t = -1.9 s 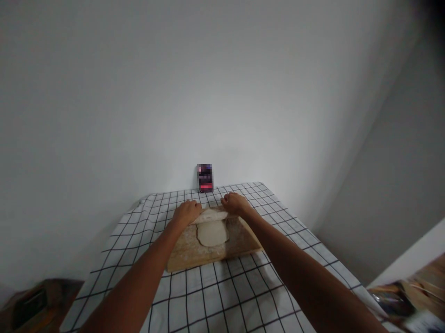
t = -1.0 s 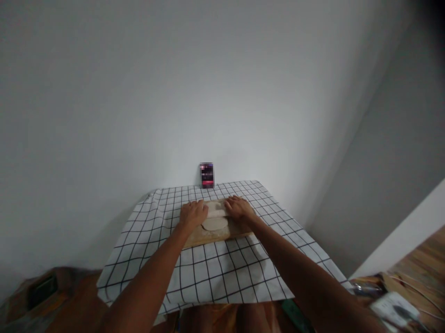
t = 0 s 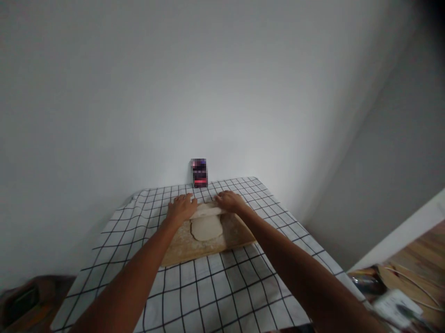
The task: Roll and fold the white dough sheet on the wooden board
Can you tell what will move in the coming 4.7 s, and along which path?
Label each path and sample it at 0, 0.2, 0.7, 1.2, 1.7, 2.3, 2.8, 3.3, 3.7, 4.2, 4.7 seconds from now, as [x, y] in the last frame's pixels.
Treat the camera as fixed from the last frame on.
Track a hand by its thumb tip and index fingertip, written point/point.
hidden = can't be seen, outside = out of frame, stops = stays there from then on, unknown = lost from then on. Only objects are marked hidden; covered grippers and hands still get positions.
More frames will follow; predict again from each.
floured wooden rolling pin: [206, 213] [208, 216] [207, 213] [204, 206] [203, 206] [207, 209] [211, 219] [211, 245] [210, 225] [210, 224] [210, 229]
left hand: [194, 200]/[192, 196] [196, 205]/[194, 199] [196, 201]/[196, 197] [194, 192]/[193, 195] [192, 191]/[192, 192] [196, 199]/[196, 204] [202, 216]/[202, 210] [201, 247]/[206, 230] [201, 218]/[200, 207] [198, 214]/[200, 206] [197, 221]/[200, 211]
right hand: [215, 196]/[218, 200] [218, 207]/[219, 207] [215, 197]/[216, 202] [206, 183]/[215, 196] [205, 182]/[214, 193] [213, 194]/[217, 200] [222, 213]/[220, 214] [222, 230]/[222, 228] [221, 213]/[222, 213] [222, 213]/[221, 215] [222, 219]/[221, 218]

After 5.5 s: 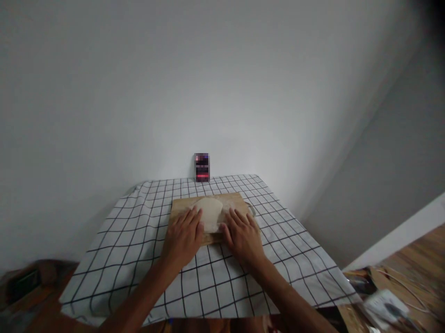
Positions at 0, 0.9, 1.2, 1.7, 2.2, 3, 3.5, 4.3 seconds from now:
floured wooden rolling pin: [211, 228] [210, 217] [211, 213] [212, 220] [210, 228] stops
left hand: [200, 222]/[204, 210] [201, 209]/[200, 200] [201, 205]/[198, 196] [202, 215]/[201, 204] [203, 234]/[206, 223] [210, 234]/[212, 222] stops
right hand: [222, 223]/[222, 213] [217, 203]/[217, 199] [216, 199]/[215, 198] [221, 211]/[219, 211] [220, 233]/[221, 223] [224, 237]/[212, 230] [224, 240]/[212, 234] [226, 223]/[228, 227]

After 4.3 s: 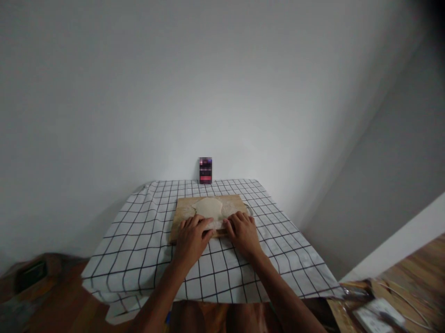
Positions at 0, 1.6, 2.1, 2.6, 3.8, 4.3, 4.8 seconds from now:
floured wooden rolling pin: [214, 225] [209, 225] [208, 233] [209, 235] [211, 215] [211, 207] [213, 209]
white dough sheet: [209, 208] [203, 188] [208, 199] [213, 211] [210, 214] stops
left hand: [212, 229]/[214, 220] [204, 185]/[200, 185] unknown
right hand: [226, 220]/[228, 224] [216, 230]/[226, 222] [215, 237]/[224, 226] [214, 239]/[223, 228] [221, 212]/[228, 213] [220, 192]/[222, 196] [225, 196]/[225, 199]

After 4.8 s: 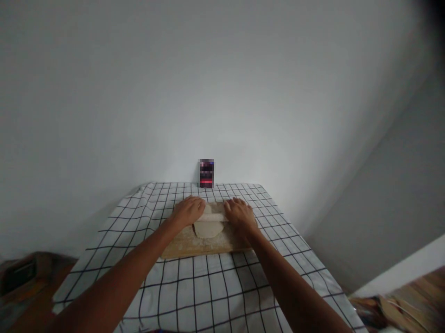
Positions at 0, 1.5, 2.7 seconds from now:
left hand: [204, 206]/[206, 207] [200, 203]/[201, 202] [204, 192]/[196, 198]

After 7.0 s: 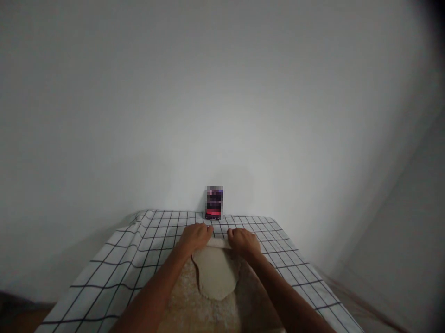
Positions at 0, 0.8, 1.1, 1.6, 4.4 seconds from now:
floured wooden rolling pin: [218, 243] [216, 260] [216, 265] [215, 247] [215, 263]
left hand: [207, 233]/[208, 235] [205, 254]/[210, 248] [204, 264]/[206, 262] [206, 230]/[205, 222] [201, 245]/[201, 232]
right hand: [230, 231]/[232, 239] [229, 264]/[229, 253] [232, 269]/[234, 262] [228, 232]/[229, 240] [232, 266]/[228, 262]

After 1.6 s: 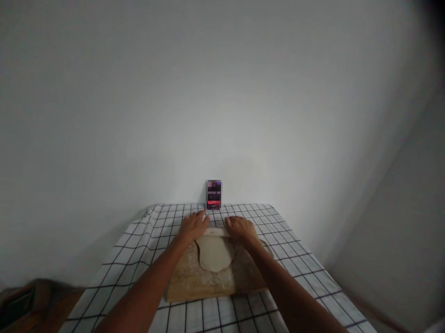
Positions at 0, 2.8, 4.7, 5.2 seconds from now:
floured wooden rolling pin: [216, 232] [216, 244] [220, 234] [220, 238]
left hand: [207, 218]/[206, 212] [202, 231]/[203, 221] [208, 221]/[209, 220] [206, 230]/[206, 230]
right hand: [226, 218]/[228, 226] [229, 245]/[227, 243] [233, 228]/[234, 233] [234, 235]/[233, 238]

